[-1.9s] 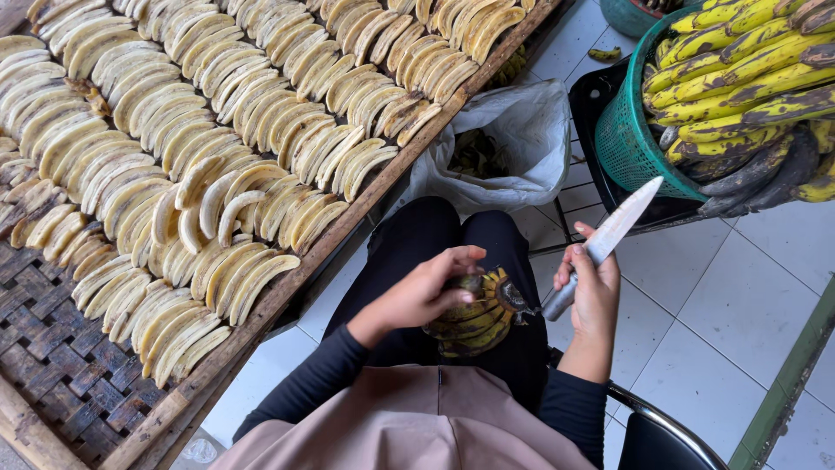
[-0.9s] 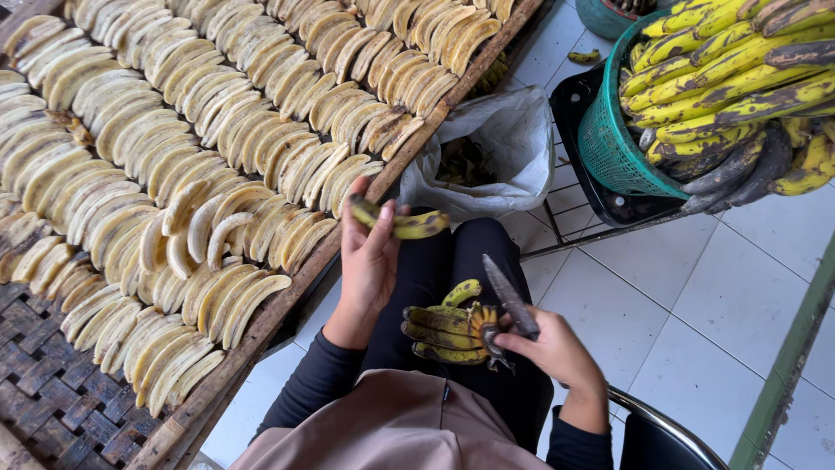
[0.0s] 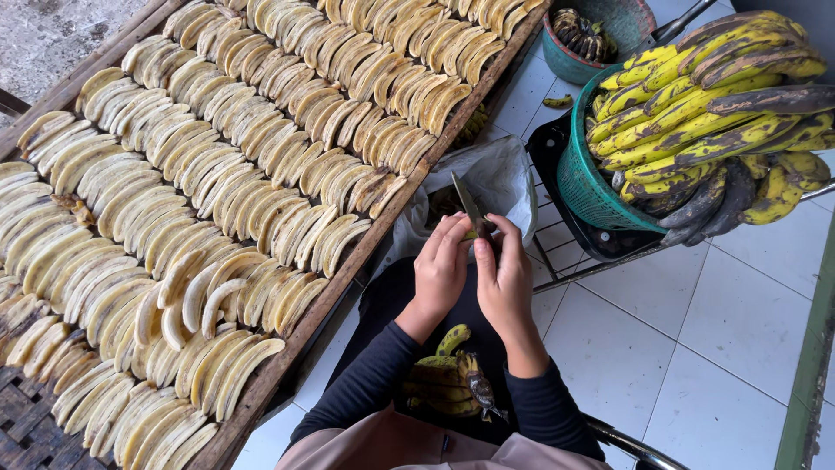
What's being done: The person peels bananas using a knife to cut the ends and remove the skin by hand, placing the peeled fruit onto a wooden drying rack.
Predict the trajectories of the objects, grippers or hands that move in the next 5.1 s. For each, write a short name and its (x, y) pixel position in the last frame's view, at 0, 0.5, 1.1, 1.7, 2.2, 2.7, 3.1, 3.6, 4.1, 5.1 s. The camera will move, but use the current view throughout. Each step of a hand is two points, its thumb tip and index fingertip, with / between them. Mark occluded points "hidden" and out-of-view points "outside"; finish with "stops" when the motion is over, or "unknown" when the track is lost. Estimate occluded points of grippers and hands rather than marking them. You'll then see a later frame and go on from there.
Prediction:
knife: (472, 213) (503, 204) (493, 172) (492, 179) (543, 138) (488, 180) (528, 157) (509, 170) (513, 169) (504, 165)
single banana: (467, 232) (453, 190) (443, 167) (442, 181) (464, 213) (470, 210) (474, 206) (469, 192) (476, 195) (439, 168)
left hand: (465, 237)/(468, 220) (447, 189)/(443, 169) (434, 168)/(418, 144) (456, 181)/(434, 158) (470, 217)/(473, 195) (478, 214)/(464, 191) (467, 206)/(467, 188) (462, 195)/(466, 184) (470, 202)/(451, 176) (439, 182)/(426, 162)
right hand: (479, 240)/(491, 218) (517, 182)/(494, 193) (473, 190)/(472, 193) (471, 198)/(469, 189) (524, 161)/(532, 140) (478, 194)/(477, 187) (501, 179)/(496, 181) (490, 187)/(487, 189) (497, 190)/(497, 190) (486, 196)/(486, 198)

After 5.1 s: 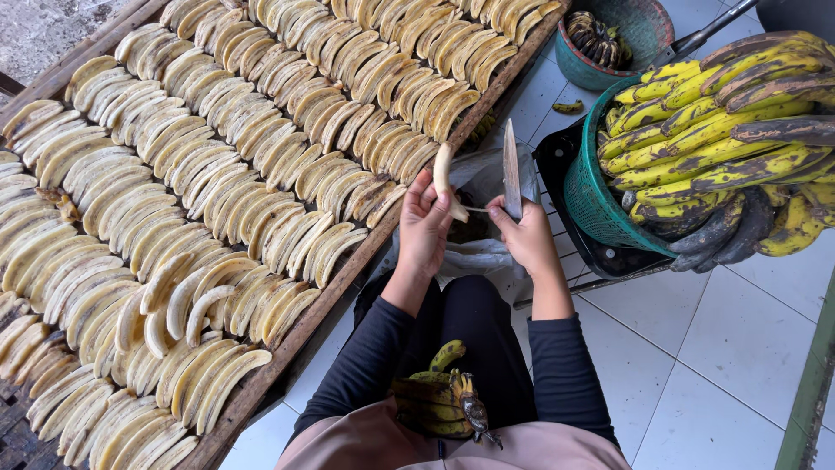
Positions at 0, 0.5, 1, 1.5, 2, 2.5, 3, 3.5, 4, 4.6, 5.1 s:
knife: (511, 179) (526, 162) (526, 169) (555, 191) (516, 241) (477, 264) (473, 269) hidden hidden (433, 217) (446, 202)
single banana: (444, 179) (462, 198) (465, 196) (498, 212) (451, 209) (455, 218) (455, 221) (467, 235) (475, 250) (455, 258) (411, 253)
left hand: (443, 194)/(430, 171) (452, 199)/(463, 181) (463, 204)/(456, 178) (491, 230)/(480, 194) (416, 175)/(426, 152) (409, 174)/(427, 146) (407, 182)/(434, 161) (435, 190)/(462, 177) (444, 201)/(476, 190) (426, 218)/(456, 201) (391, 217)/(409, 205)
right hand: (491, 211)/(491, 213) (499, 191)/(505, 172) (490, 204)/(496, 192) (511, 209)/(513, 192) (534, 260)/(510, 218) (489, 291)/(483, 247) (480, 290)/(481, 249) (485, 282)/(487, 243) (488, 275)/(484, 237) (459, 263)/(456, 224) (473, 233)/(466, 195)

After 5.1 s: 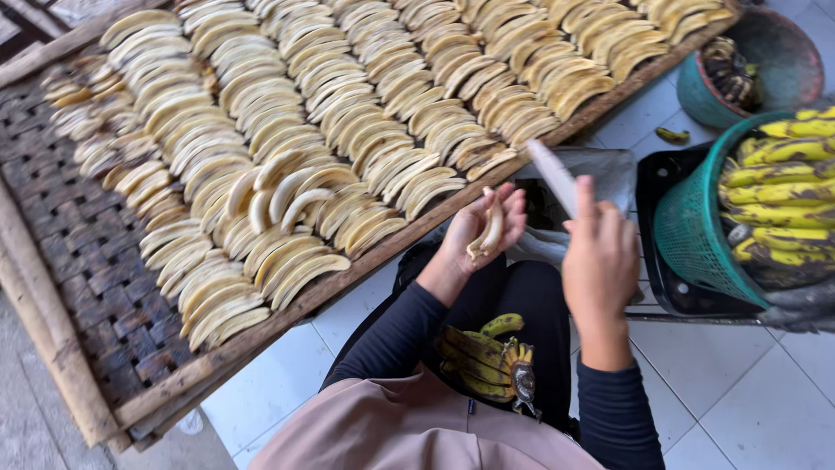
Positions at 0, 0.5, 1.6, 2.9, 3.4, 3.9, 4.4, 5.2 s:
knife: (558, 183) (655, 326) (567, 273) (588, 245) (611, 153) (601, 195) (602, 203) (617, 180)
single banana: (489, 227) (344, 151) (354, 166) stops
single banana: (501, 324) (501, 324) (520, 234) (550, 225) (548, 233) (564, 209) stops
left hand: (488, 185)/(508, 180) (355, 154)/(347, 121) (539, 246)/(515, 211) (545, 239)/(563, 206) (549, 241)/(561, 239) (562, 220)/(550, 201) (566, 218)/(552, 185) (560, 209)/(554, 180)
right hand: (572, 222)/(585, 180) (674, 326)/(649, 303) (575, 296)/(596, 260) (613, 213)/(605, 213) (617, 166)/(616, 172) (581, 204)/(573, 206) (581, 208)/(575, 211) (585, 202)/(591, 191)

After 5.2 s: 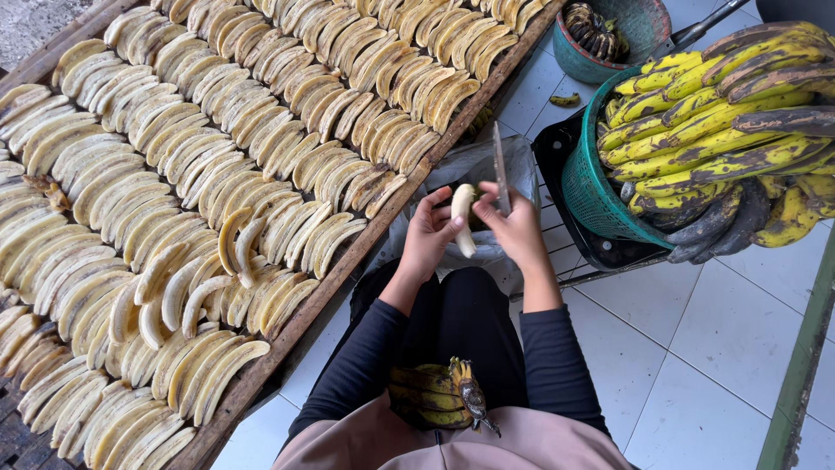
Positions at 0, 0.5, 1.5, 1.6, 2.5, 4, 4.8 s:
knife: (501, 176) (507, 175) (537, 161) (555, 160) (468, 235) hidden (423, 220)
single banana: (462, 217) (464, 220) (459, 208) (446, 209) (430, 218) (442, 241) (449, 261)
left hand: (462, 216)/(449, 189) (458, 215)/(457, 191) (459, 204)/(442, 172) (446, 200)/(435, 169) (393, 184)/(401, 162) (397, 199)/(427, 178) (414, 224)/(447, 204)
right hand: (479, 205)/(483, 192) (478, 205)/(476, 201) (496, 186)/(499, 186) (510, 176)/(514, 173) (481, 259)/(470, 222) (459, 278)/(452, 239) (452, 267)/(444, 228)

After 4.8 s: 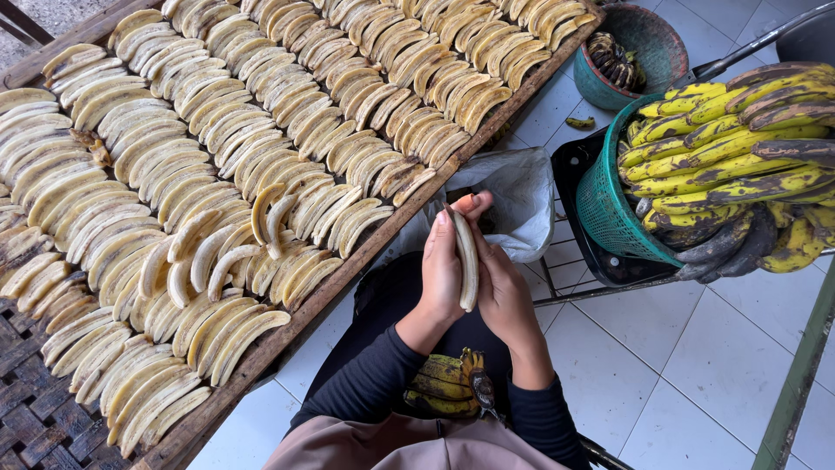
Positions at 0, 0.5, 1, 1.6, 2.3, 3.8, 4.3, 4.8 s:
knife: (450, 213) (520, 210) (535, 340) (513, 361) (508, 375) (501, 208) (513, 226) (507, 193)
small bunch of bananas: (446, 384) (446, 384) (446, 384) (457, 385) (455, 399) (448, 374) stops
single banana: (467, 258) (412, 251) (235, 233) stops
single banana: hidden hidden hidden (438, 361) (452, 369) (491, 230) (469, 190) (464, 177)
left hand: (442, 215)/(475, 200) (396, 199)/(412, 182) (332, 248)/(301, 204) (413, 365)/(428, 330) (468, 401)/(483, 359) (487, 234)/(497, 211) (467, 194)/(454, 165) (469, 182)/(431, 150)
right hand: (472, 261)/(470, 222) (517, 249)/(540, 213) (518, 347)/(526, 317) (494, 392)/(514, 355) (475, 389)/(496, 353) (508, 236)/(516, 221) (527, 206)/(505, 226) (517, 201)/(509, 180)

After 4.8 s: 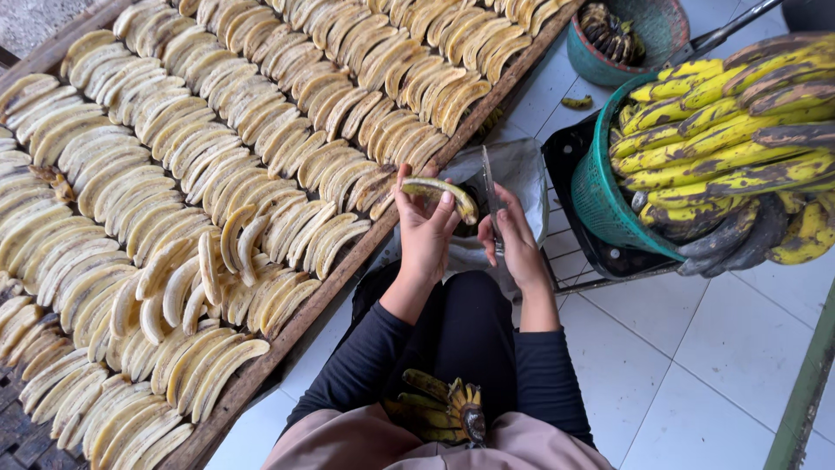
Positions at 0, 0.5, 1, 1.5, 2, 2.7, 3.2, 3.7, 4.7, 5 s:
knife: (492, 202) (462, 239) (536, 171) (489, 211) (495, 219) (517, 208) (487, 240) (468, 284) hidden hidden
single banana: (444, 192) (438, 195) (471, 261) (460, 216) (475, 237) (477, 243) (452, 231) (443, 226) (448, 265) (450, 281)
left hand: (449, 198)/(406, 165) (447, 203)/(408, 163) (463, 266)/(482, 233) (458, 214)/(460, 204) (467, 217)/(468, 202) (472, 231)/(476, 212) (423, 201)/(435, 187) (401, 191)/(415, 157) (416, 219)/(446, 193) (426, 235)/(451, 209)
right hand: (502, 211)/(493, 187) (482, 258)/(473, 219) (545, 182)/(531, 162) (476, 225)/(473, 228) (484, 229)/(485, 232) (498, 224)/(488, 207) (475, 273)/(488, 231) (475, 305)/(473, 261) (463, 297)/(462, 257) (463, 287)/(458, 249)

